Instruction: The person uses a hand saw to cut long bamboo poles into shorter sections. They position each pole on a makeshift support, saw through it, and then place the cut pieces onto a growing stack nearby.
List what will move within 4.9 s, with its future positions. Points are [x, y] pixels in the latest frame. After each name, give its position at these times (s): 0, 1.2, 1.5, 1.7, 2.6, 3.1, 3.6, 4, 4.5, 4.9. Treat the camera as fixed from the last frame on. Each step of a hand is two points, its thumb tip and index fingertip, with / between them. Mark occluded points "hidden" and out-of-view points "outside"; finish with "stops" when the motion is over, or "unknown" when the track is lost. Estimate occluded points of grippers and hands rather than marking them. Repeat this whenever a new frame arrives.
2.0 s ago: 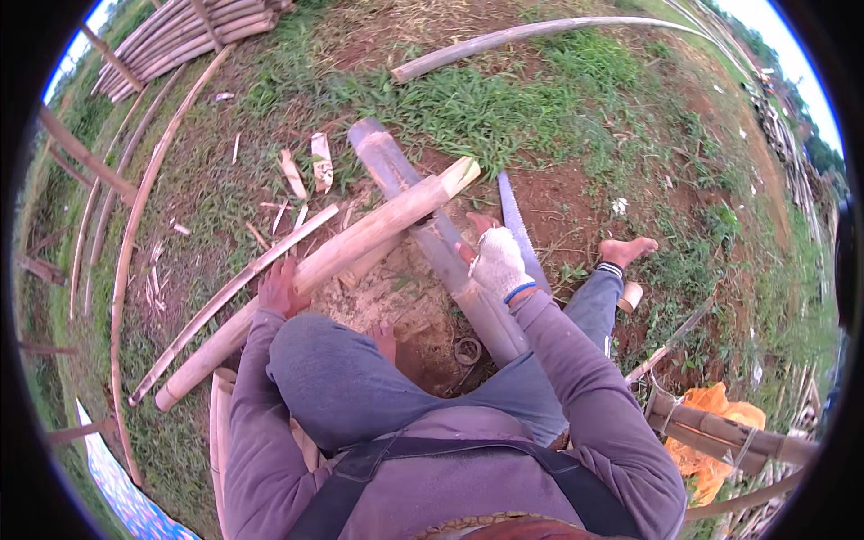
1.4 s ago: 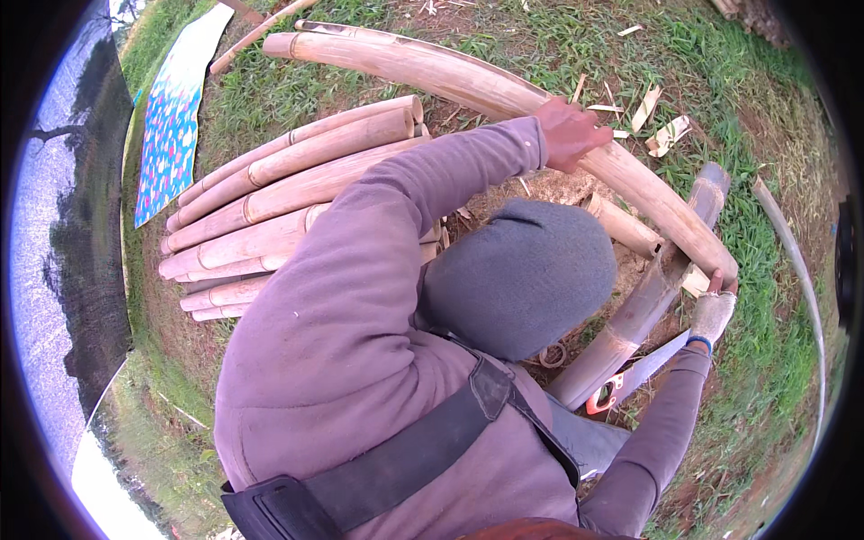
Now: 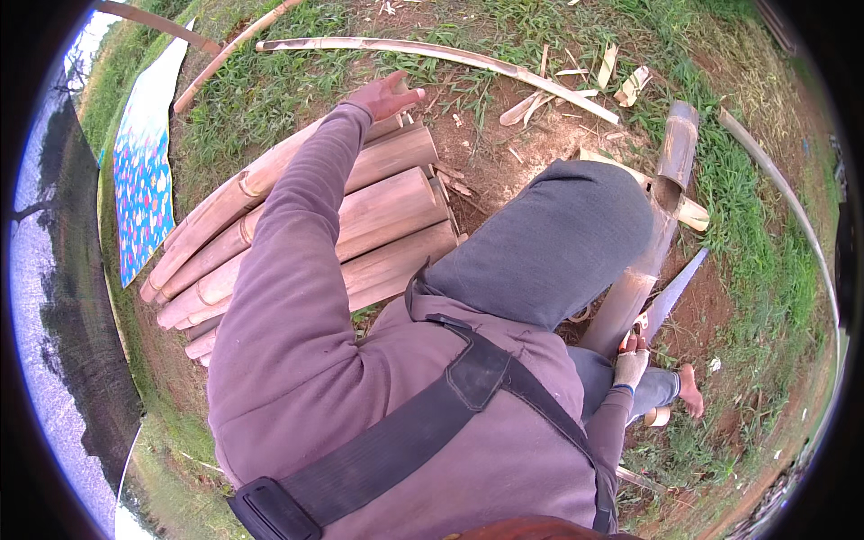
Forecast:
hand saw with orange handle: [664, 302] [664, 302] [664, 302] [664, 302] [664, 302] [658, 305] [704, 311] [748, 171] [774, 206] [751, 144]
thick notched bamboo log: [648, 250] [652, 240] [652, 235] [673, 228] stops
short pale bamboo crosspiece: [641, 182] [641, 184] [639, 184] [667, 164] [666, 168] [676, 168] stops
left hand: [412, 93]/[396, 74] [569, 166]/[561, 141] [586, 158]/[566, 149] [618, 126]/[605, 121] [630, 139]/[602, 112] [573, 167]/[585, 142] [533, 184]/[547, 151] [548, 199]/[565, 172] [546, 202]/[563, 175] [555, 202]/[566, 174]
right hand: [632, 337]/[629, 336] [586, 321]/[632, 320] [588, 320]/[630, 321] [612, 295]/[651, 300] [615, 289]/[651, 297] [618, 320]/[627, 336] [658, 317]/[672, 322] [741, 194]/[745, 196] [772, 201]/[776, 213] [755, 154]/[760, 163]

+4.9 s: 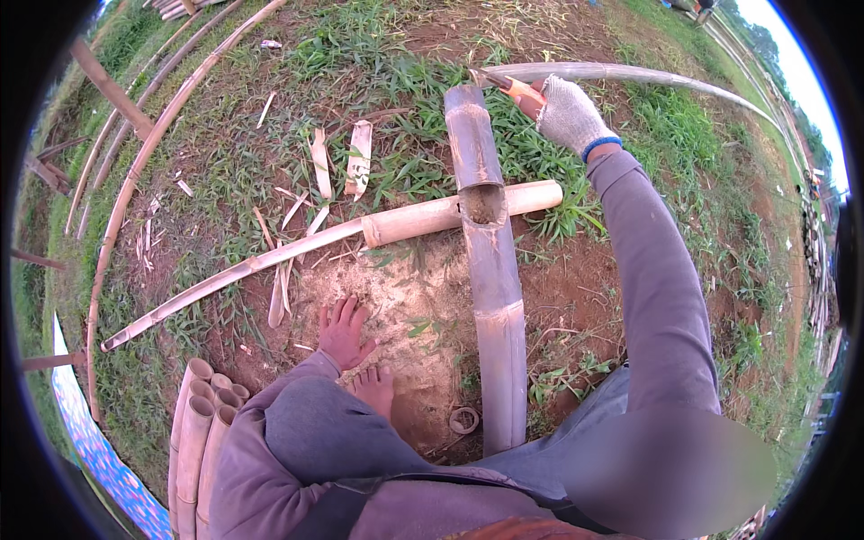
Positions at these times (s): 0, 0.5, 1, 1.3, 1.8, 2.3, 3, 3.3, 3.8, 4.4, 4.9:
hand saw with orange handle: [513, 89] [585, 147] [669, 356] [581, 331] [578, 321] stops
long grey-green bamboo pole: [635, 74] [635, 74] [635, 74] [635, 74] [553, 149] [662, 181] [519, 211] [473, 220] [411, 245] [450, 208] [349, 270]
thick notched bamboo log: [494, 273] [494, 273] [494, 273] [494, 273] [494, 273] [499, 292] [500, 314] [505, 326] [475, 305] stops
left hand: [374, 343]/[363, 309] [372, 344]/[361, 311] [400, 278]/[403, 253] [487, 207]/[496, 183] [518, 175]/[504, 145] [527, 235]/[520, 214] [260, 325]/[271, 289] [213, 343]/[222, 309] [230, 348]/[224, 289] [316, 284]/[322, 235] [191, 363]/[184, 327]
right hand: [521, 104]/[538, 102] [613, 188]/[630, 184] [638, 408]/[637, 410] [543, 374]/[561, 368] [473, 398]/[513, 359] [475, 386]/[516, 351] [507, 389]/[549, 336] [516, 403]/[558, 355] [511, 394]/[558, 346] [493, 361]/[541, 318] [496, 356]/[542, 314]

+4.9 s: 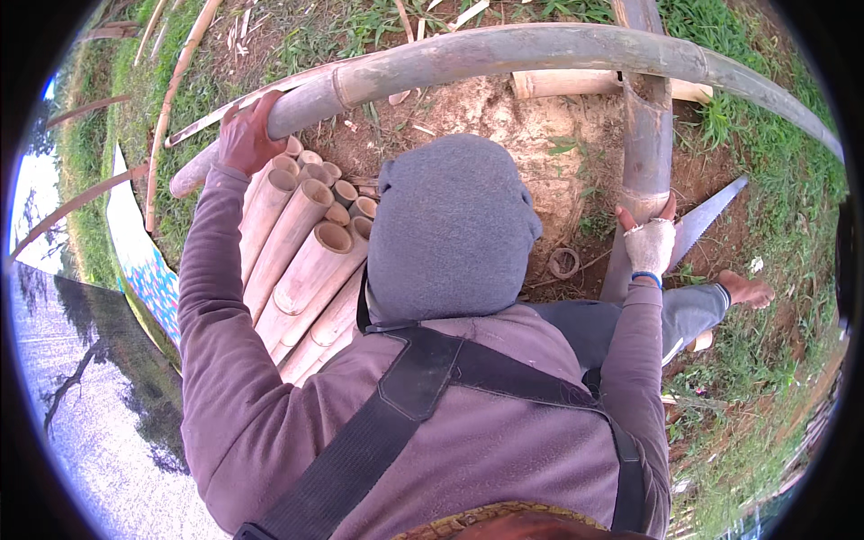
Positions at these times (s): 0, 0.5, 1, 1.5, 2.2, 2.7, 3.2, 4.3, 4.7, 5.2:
hand saw with orange handle: [695, 225] [695, 225] [695, 225] [695, 225] [695, 225] [695, 225] [695, 225] [693, 246] [661, 192] [597, 143]
long grey-green bamboo pole: [527, 47] [426, 77] [426, 77] [426, 77] [426, 77] [426, 77] [507, 70] [595, 63] [593, 63] [582, 62]
thin split bamboo strip: [277, 89] [277, 89] [277, 89] [315, 58] [188, 194] [224, 180] [324, 95] [370, 102] [354, 104] [339, 110]
left hand: [278, 136]/[279, 95] [302, 104]/[277, 66] [482, 52]/[468, 22] [365, 46]/[369, 37] [382, 94]/[389, 82] [392, 117]/[379, 93] [479, 102]/[469, 54] [461, 91]/[457, 47] [461, 89]/[456, 45] [462, 83]/[460, 45]
right hand: [620, 210]/[675, 192] [616, 208]/[671, 192] [616, 212]/[672, 195] [624, 207]/[671, 190] [542, 87]/[541, 61] [527, 86]/[526, 60] [515, 67]/[523, 38] [678, 249]/[674, 251] [625, 252]/[648, 248] [601, 224]/[609, 214]

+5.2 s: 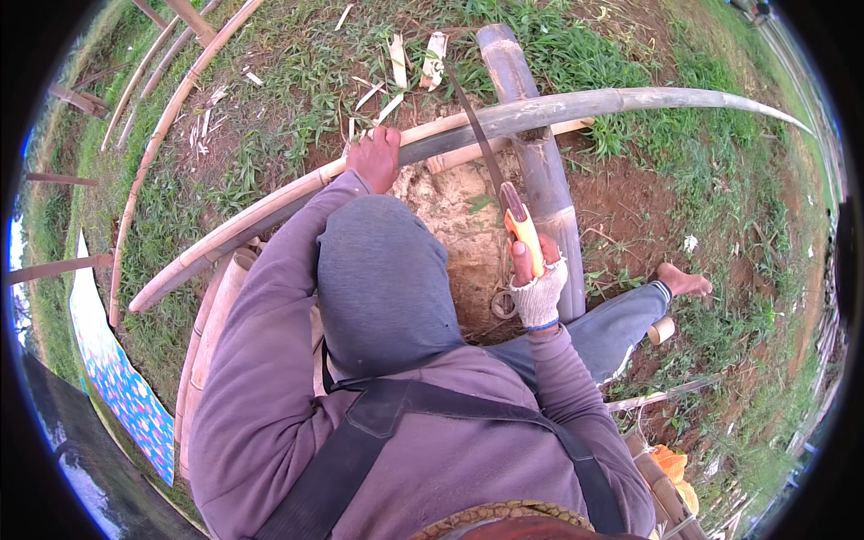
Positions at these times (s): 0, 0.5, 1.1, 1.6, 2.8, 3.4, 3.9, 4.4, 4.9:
hand saw with orange handle: [499, 182] [495, 177] [501, 197] [482, 141] [511, 226] [507, 220] [507, 223] [507, 223] [514, 240]
long grey-green bamboo pole: [479, 126] [471, 128] [466, 127] [464, 130] [456, 133] stops
thin split bamboo strip: [297, 189] [299, 191] [294, 195] [278, 169] [281, 157] stops
left hand: [391, 167]/[387, 133] [390, 157]/[389, 136] [393, 165]/[389, 137] [392, 109]/[368, 95] [410, 168]/[405, 141] stops
right hand: [519, 243]/[525, 237] [525, 248]/[529, 242] [526, 259]/[532, 257] [505, 199]/[521, 183] [533, 294]/[545, 268] [532, 292]/[545, 265] [529, 297]/[545, 268] [531, 299]/[543, 274] [535, 306]/[548, 278]

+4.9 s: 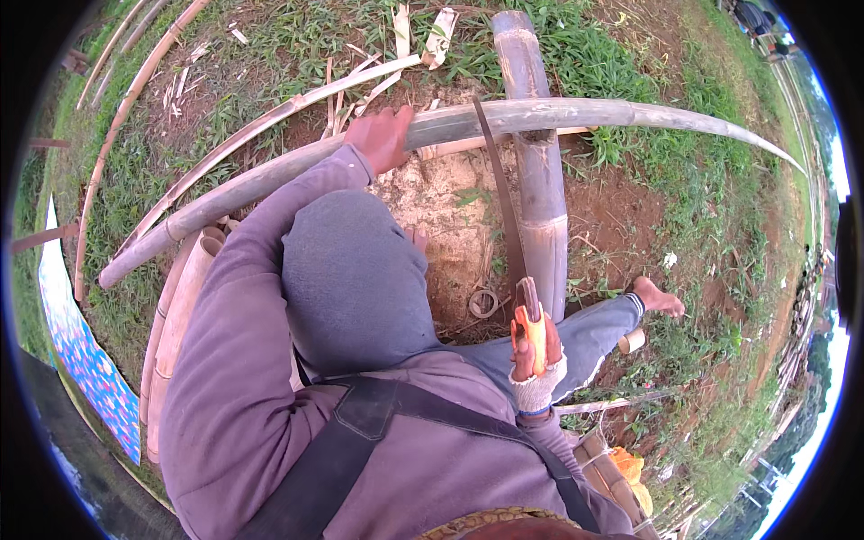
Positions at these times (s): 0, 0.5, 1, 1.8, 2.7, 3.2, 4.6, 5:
hand saw with orange handle: [514, 250] [514, 242] [501, 116] [511, 195] [507, 196] [501, 156] [514, 82] [529, 174]
long grey-green bamboo pole: [462, 121] [464, 117] [453, 123] [453, 123] [478, 116] [472, 117] [476, 80] [465, 81]
left hand: [403, 155]/[403, 123] [403, 150]/[403, 118] [409, 145]/[408, 119] [407, 155]/[404, 120] [397, 151]/[399, 116] [400, 147]/[403, 113] [431, 97]/[434, 79] [426, 100]/[429, 79]
right hand: [524, 315]/[539, 287] [522, 316]/[537, 290] [497, 187]/[518, 172] [521, 270]/[527, 271] [509, 261]/[516, 259] [504, 228]/[514, 231] [533, 132]/[541, 120] [545, 229]/[553, 208]

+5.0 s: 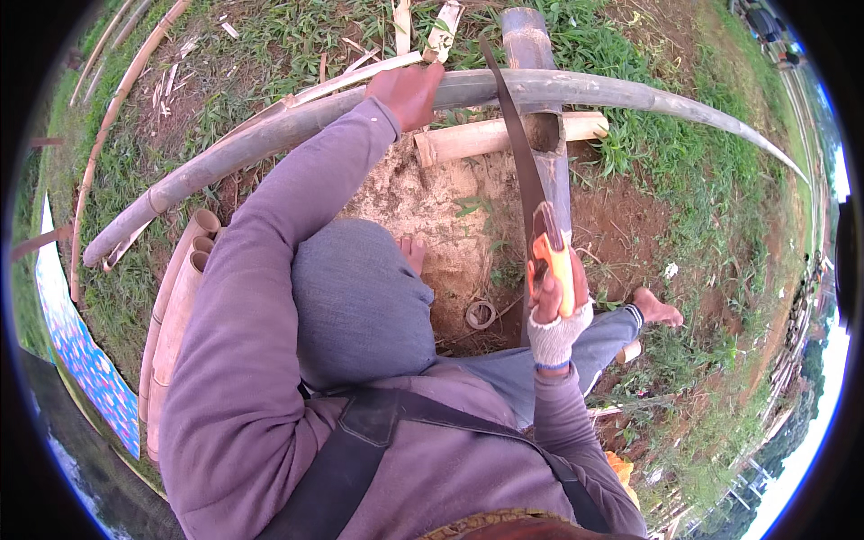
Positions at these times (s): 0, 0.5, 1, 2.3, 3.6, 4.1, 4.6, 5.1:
hand saw with orange handle: [533, 196] [532, 206] [532, 223] [513, 81] [532, 241] [521, 187] [512, 165] [504, 147]
right hand: [547, 259]/[557, 232] [546, 271]/[553, 240] [543, 291]/[551, 257] [527, 128]/[533, 113] [539, 311]/[543, 313] [526, 250]/[530, 251] [512, 223]/[521, 228] [502, 198]/[512, 201]

